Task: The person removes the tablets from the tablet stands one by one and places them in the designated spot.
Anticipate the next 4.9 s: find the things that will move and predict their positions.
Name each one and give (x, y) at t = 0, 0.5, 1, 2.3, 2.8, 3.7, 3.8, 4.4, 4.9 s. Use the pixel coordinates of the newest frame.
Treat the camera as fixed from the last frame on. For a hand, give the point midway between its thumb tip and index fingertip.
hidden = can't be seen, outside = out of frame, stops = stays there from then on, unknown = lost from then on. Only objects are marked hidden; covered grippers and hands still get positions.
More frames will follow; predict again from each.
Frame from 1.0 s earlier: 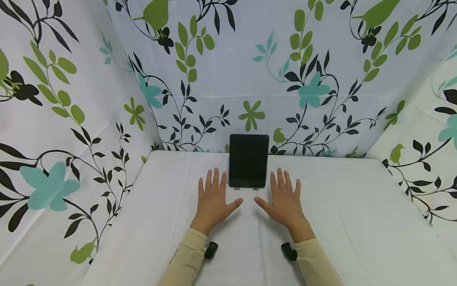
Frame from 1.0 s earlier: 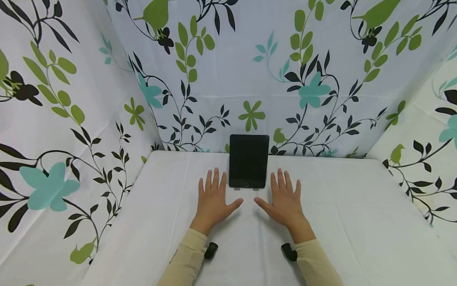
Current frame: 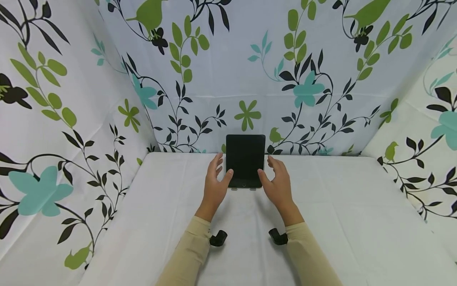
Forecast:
black tablet: (246, 161) (246, 161) (245, 161) (245, 161) (245, 162) (245, 154) (246, 152) (256, 147) (278, 146)
left hand: (223, 161) (221, 161) (225, 168) (225, 178) (225, 178) (226, 172) (228, 171) (237, 165) (259, 166)
right hand: (260, 163) (257, 164) (257, 170) (257, 180) (256, 181) (259, 174) (260, 172) (271, 165) (294, 161)

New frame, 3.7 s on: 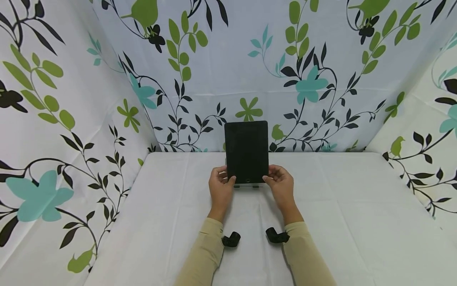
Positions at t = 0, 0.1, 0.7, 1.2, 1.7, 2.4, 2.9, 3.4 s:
black tablet: (247, 153) (248, 151) (258, 145) (281, 144) (293, 152) (296, 169) stops
left hand: (228, 171) (230, 170) (238, 165) (262, 165) (275, 171) (280, 183) stops
right hand: (261, 173) (263, 171) (274, 164) (297, 159) (309, 166) (311, 178) (311, 181) (311, 182)

